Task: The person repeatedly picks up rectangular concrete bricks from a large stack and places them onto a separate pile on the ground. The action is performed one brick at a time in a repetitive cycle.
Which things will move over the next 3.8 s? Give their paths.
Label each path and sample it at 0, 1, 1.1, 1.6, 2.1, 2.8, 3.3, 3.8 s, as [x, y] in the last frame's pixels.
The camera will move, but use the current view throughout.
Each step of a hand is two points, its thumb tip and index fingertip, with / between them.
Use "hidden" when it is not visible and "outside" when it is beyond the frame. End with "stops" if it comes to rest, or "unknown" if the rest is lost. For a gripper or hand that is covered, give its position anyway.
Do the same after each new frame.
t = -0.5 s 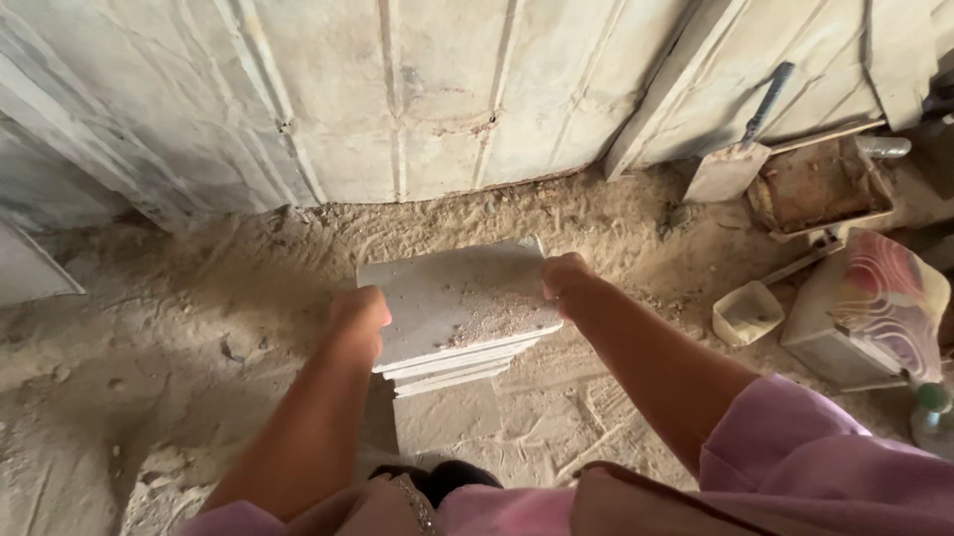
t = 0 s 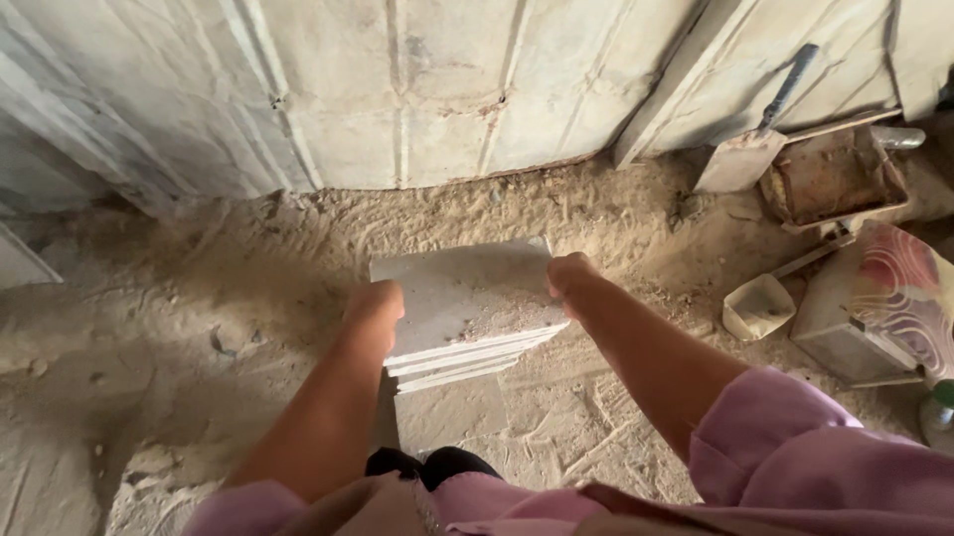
gray rectangular concrete brick: [470, 299] [346, 387] hidden hidden hidden hidden hidden hidden
left hand: [394, 299]/[387, 302] outside outside outside outside outside unknown
right hand: [551, 279]/[552, 280] outside/[177, 516] outside outside outside unknown

